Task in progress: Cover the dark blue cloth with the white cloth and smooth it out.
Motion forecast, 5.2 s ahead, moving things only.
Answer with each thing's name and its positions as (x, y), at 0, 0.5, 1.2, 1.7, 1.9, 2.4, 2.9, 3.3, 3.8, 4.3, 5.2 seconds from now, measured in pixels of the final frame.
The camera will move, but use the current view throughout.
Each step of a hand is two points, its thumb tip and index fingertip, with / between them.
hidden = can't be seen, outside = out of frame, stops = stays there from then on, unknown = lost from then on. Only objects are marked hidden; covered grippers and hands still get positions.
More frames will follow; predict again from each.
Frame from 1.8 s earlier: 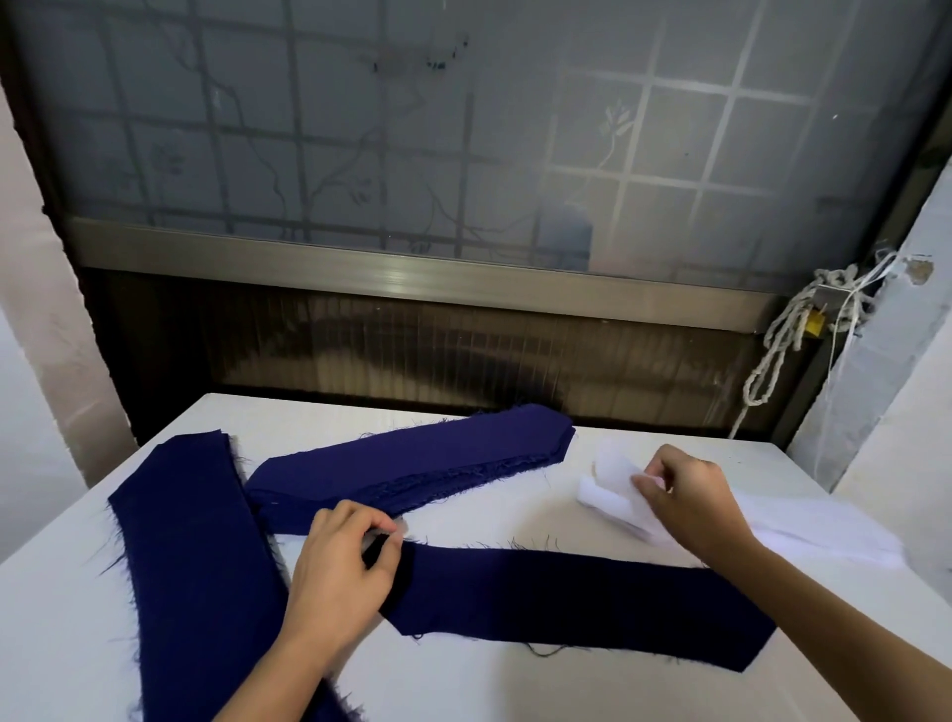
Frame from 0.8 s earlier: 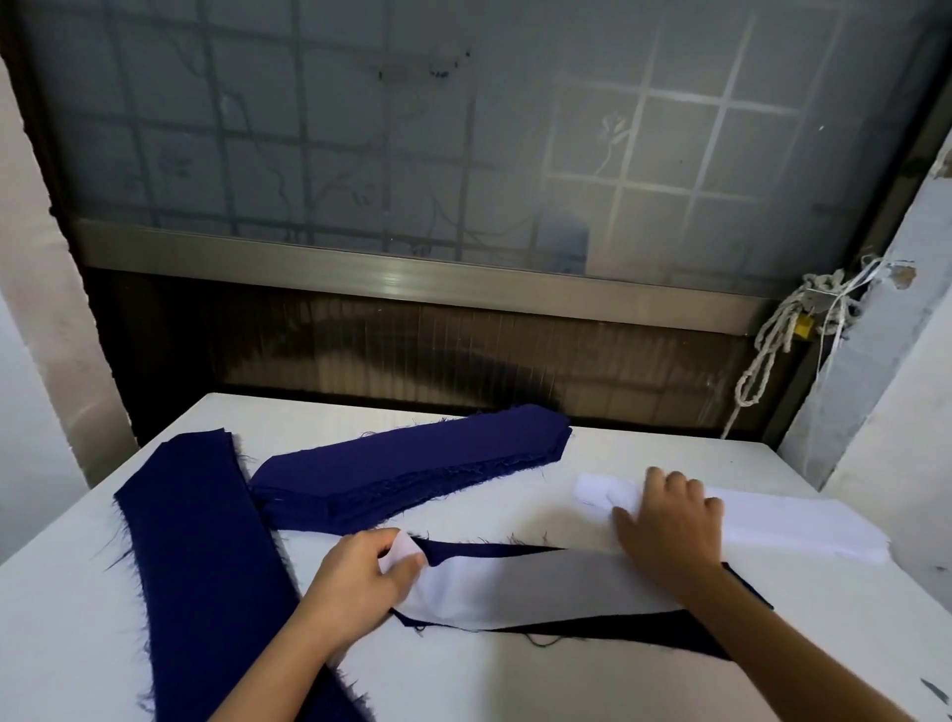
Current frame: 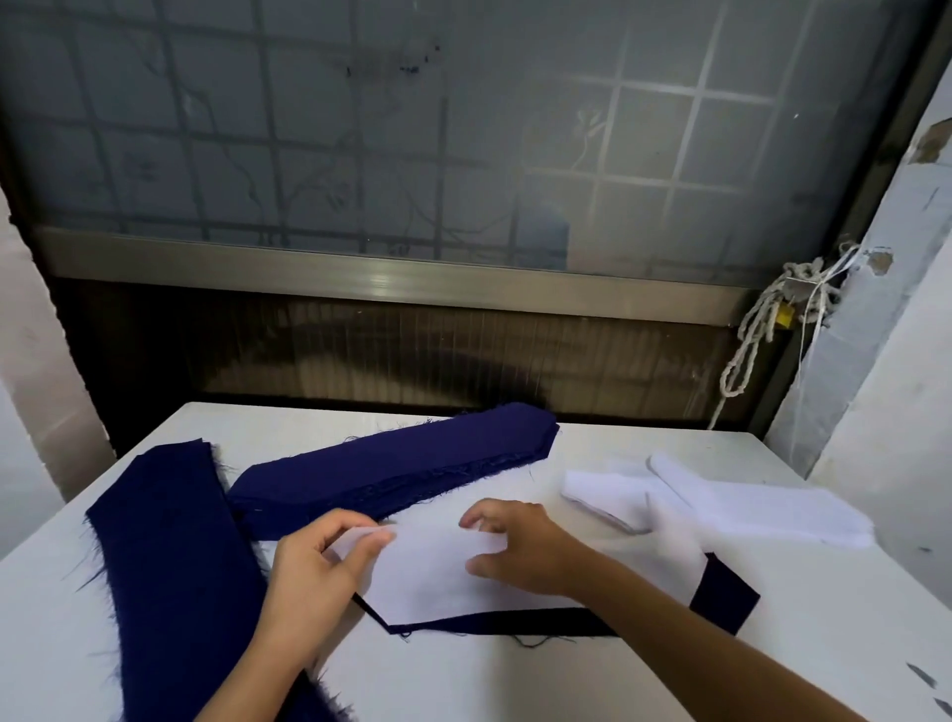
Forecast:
white cloth piece: (498, 573) (523, 564) (537, 586) (546, 603) (544, 603) (552, 604) (554, 603) (556, 603) (557, 604) (575, 621) (575, 621)
white cloth piece: (692, 494) (692, 494) (692, 494) (692, 494) (692, 494) (693, 497) (686, 498) (728, 443) (648, 423) (590, 551) (577, 570)
left hand: (389, 535)/(385, 534) (367, 519)/(361, 527) (380, 540)/(367, 563) (377, 551)/(363, 570) (379, 553)/(363, 573) (378, 555)/(371, 525) (385, 551)/(380, 533) (384, 552)/(380, 535) (381, 542)/(374, 518) (481, 472)/(534, 511) (518, 593)/(536, 621)
right hand: (461, 563)/(460, 527) (717, 553)/(690, 542) (703, 582)/(688, 555) (722, 602)/(718, 572) (724, 603)/(715, 571) (691, 502)/(717, 529) (690, 485)/(711, 496) (785, 394)/(779, 394) (661, 359)/(667, 382) (543, 481)/(546, 499) (687, 470)/(719, 487)

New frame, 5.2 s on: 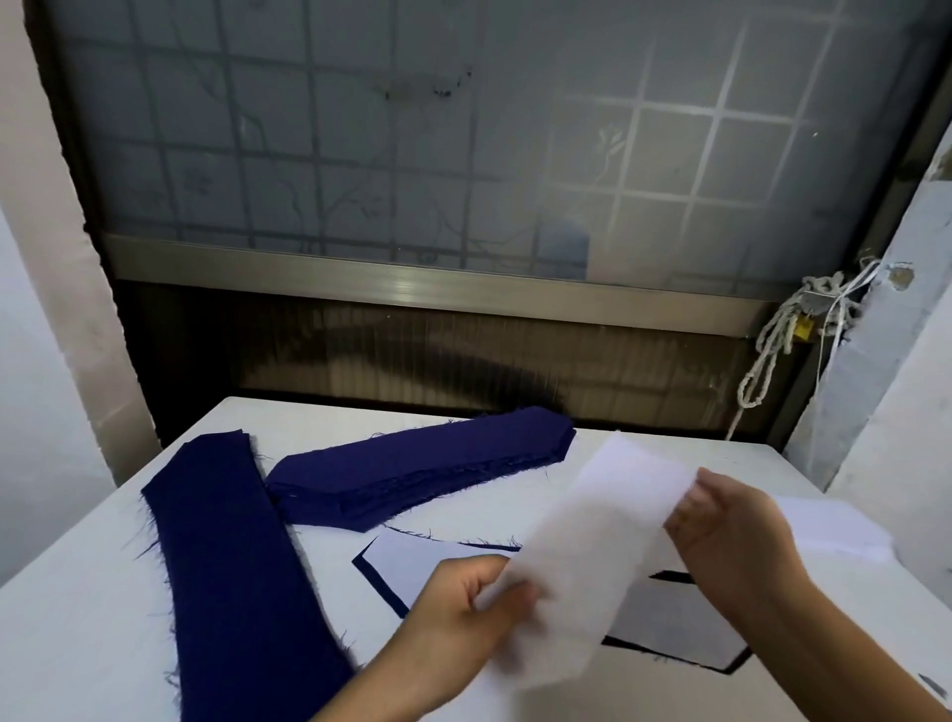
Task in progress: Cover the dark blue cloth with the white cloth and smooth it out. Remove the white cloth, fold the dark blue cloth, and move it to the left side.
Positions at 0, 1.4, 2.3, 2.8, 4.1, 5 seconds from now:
white cloth piece: (588, 554) (570, 591) (557, 578) (554, 577) (562, 592) (562, 592)
left hand: (533, 576)/(548, 600) (412, 538)/(400, 557) (396, 517)/(386, 536) (394, 515)/(390, 532) (320, 467)/(301, 467) (340, 451)/(312, 408)
right hand: (696, 470)/(725, 486) (728, 598)/(721, 571) (734, 589)/(733, 564) (737, 587)/(740, 566) (742, 619)/(749, 596) (740, 627)/(748, 596)

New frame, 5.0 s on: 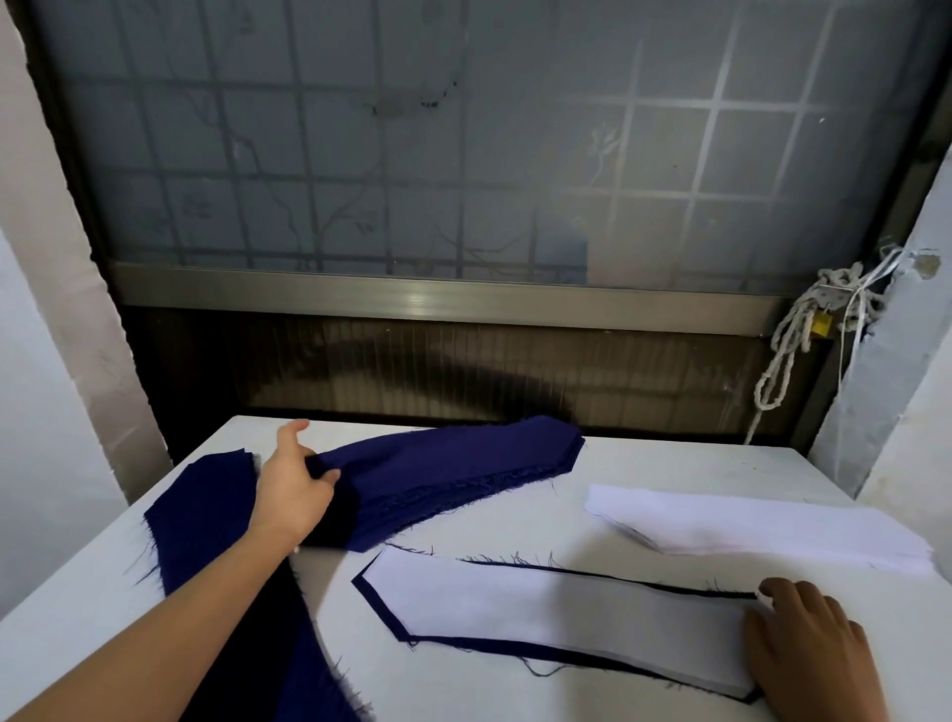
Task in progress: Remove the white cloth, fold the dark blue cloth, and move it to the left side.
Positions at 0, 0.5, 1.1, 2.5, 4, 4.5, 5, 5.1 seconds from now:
dark blue cloth piece: (431, 464) (501, 499) (557, 553) (570, 618) (239, 636) (229, 587) stops
left hand: (338, 469)/(310, 426) (518, 591)/(532, 579) (392, 501)/(391, 510) (422, 551)/(379, 566) (248, 484)/(253, 445) (335, 480)/(320, 481) (358, 483)/(356, 452) (374, 490)/(363, 449)
right hand: (764, 651)/(771, 616) (564, 606)/(562, 531) (740, 581)/(734, 559) (731, 613)/(777, 643) (406, 685)/(429, 691) (629, 612)/(628, 612) stops

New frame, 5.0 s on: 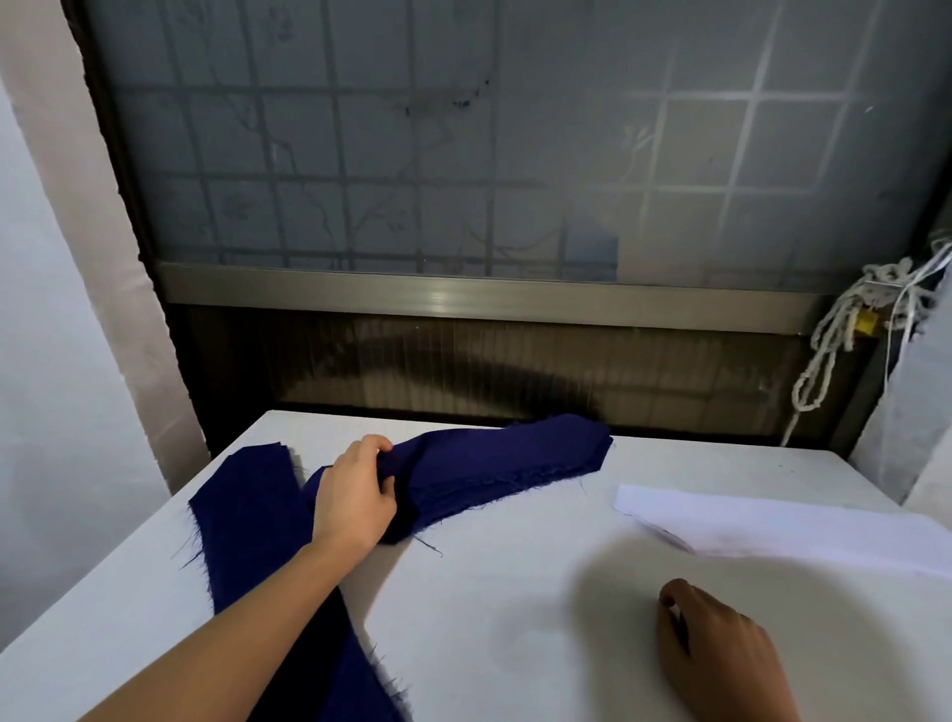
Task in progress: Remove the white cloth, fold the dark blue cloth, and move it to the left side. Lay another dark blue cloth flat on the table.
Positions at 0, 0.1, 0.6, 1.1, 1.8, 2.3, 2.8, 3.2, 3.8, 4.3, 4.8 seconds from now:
dark blue cloth piece: (469, 463) (471, 462) (612, 564) (566, 594) (611, 604) (614, 619) (611, 618) (612, 618) stops
left hand: (390, 476)/(388, 446) (405, 483)/(395, 443) (616, 707)/(622, 687) (449, 515)/(452, 511) (430, 527)/(428, 535) (432, 543)/(431, 547) (430, 546)/(429, 530) (430, 551)/(430, 531) (435, 546)/(436, 531) (437, 543)/(433, 526) (437, 547)/(430, 519)
right hand: (659, 608)/(664, 610) (660, 609)/(666, 613) (655, 631)/(623, 602) (701, 599)/(687, 605) (812, 605)/(835, 579) (835, 634)/(825, 594) (824, 664)/(794, 621) (800, 642)/(794, 630) (673, 506)/(680, 511) (683, 518)/(685, 510) (719, 507)/(716, 525)

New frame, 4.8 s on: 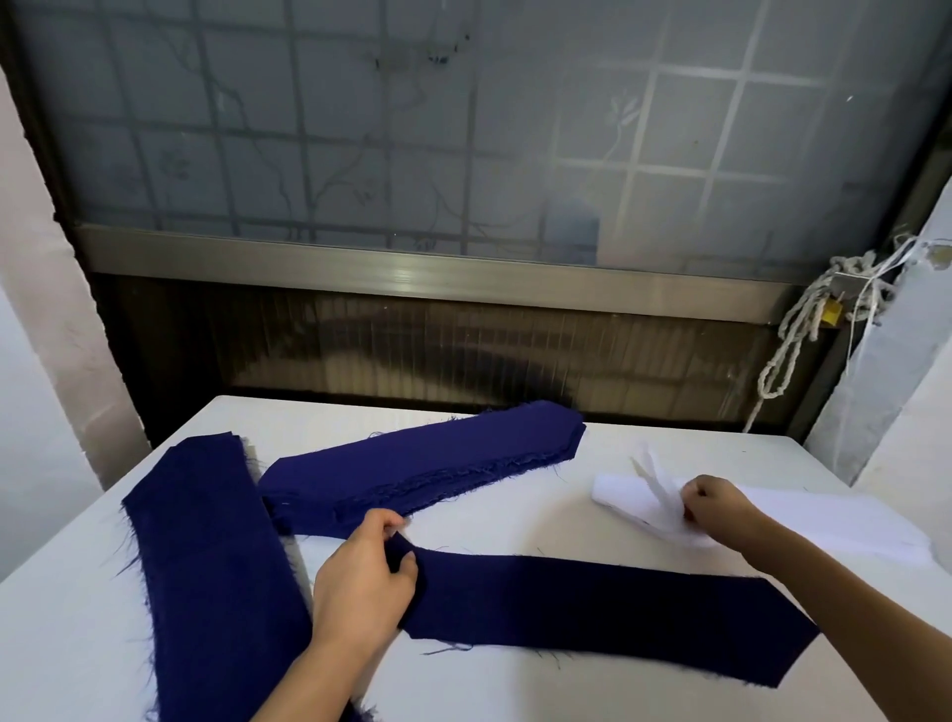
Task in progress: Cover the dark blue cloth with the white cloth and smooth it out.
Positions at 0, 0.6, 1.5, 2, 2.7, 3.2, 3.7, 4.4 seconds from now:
dark blue cloth piece: (599, 609) (589, 646) stops
white cloth piece: (766, 512) (632, 576) (579, 565) (582, 603) stops
white cloth piece: hidden (761, 513) (761, 513) (761, 513) (757, 513) (762, 514) (737, 516) (587, 574)
left hand: (409, 544)/(401, 515) (428, 514)/(457, 583) (407, 534)/(410, 552) (411, 566)/(403, 578) (406, 555)/(402, 519) (403, 548)/(410, 530) (425, 527)/(436, 536) (425, 546)/(405, 578)
right hand: (692, 495)/(689, 512) (517, 567)/(506, 558) (753, 571)/(747, 538) (752, 604)/(758, 567) (649, 501)/(651, 504) (685, 498)/(673, 516) (616, 496)/(614, 506) (536, 566)/(505, 517)

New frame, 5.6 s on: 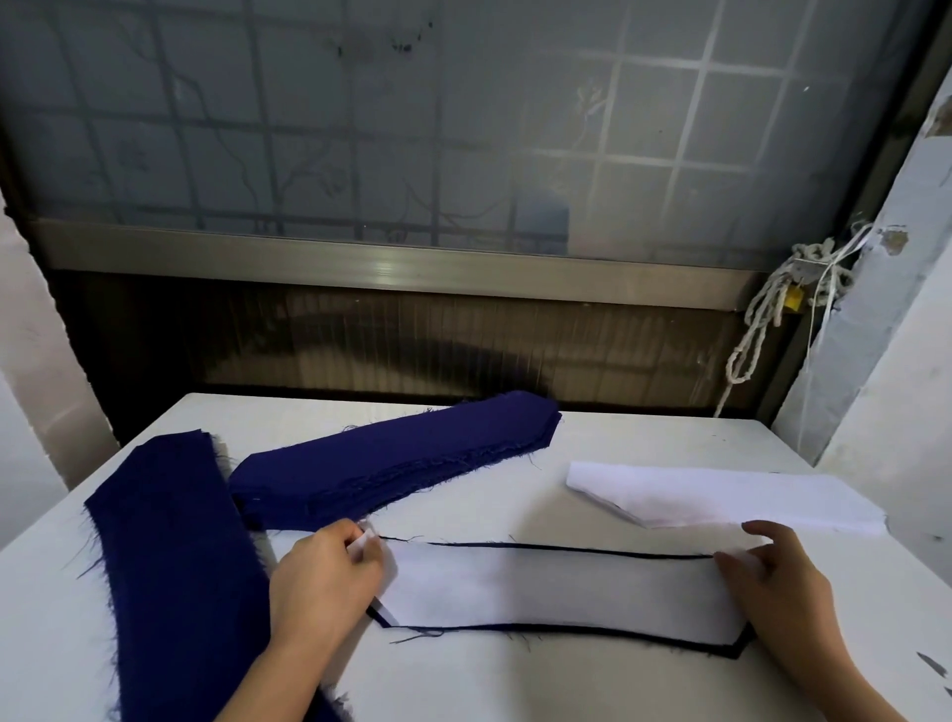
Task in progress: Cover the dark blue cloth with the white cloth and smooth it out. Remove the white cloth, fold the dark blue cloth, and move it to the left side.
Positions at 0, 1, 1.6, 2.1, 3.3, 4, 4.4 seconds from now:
dark blue cloth piece: (396, 448) (396, 448) (405, 447) (413, 445) (478, 478) (555, 524) (552, 584)
left hand: (367, 530)/(361, 564) (352, 550)/(353, 520) (296, 466)/(289, 473) (343, 477)/(338, 484) (378, 515)/(379, 492) (372, 496)/(361, 486) (387, 530)/(373, 552)
right hand: (725, 556)/(740, 532) (748, 616)/(741, 564) (734, 614)/(733, 587) (736, 618)/(733, 593) (455, 521)/(428, 473) (744, 531)/(768, 490) (743, 566)/(762, 537)

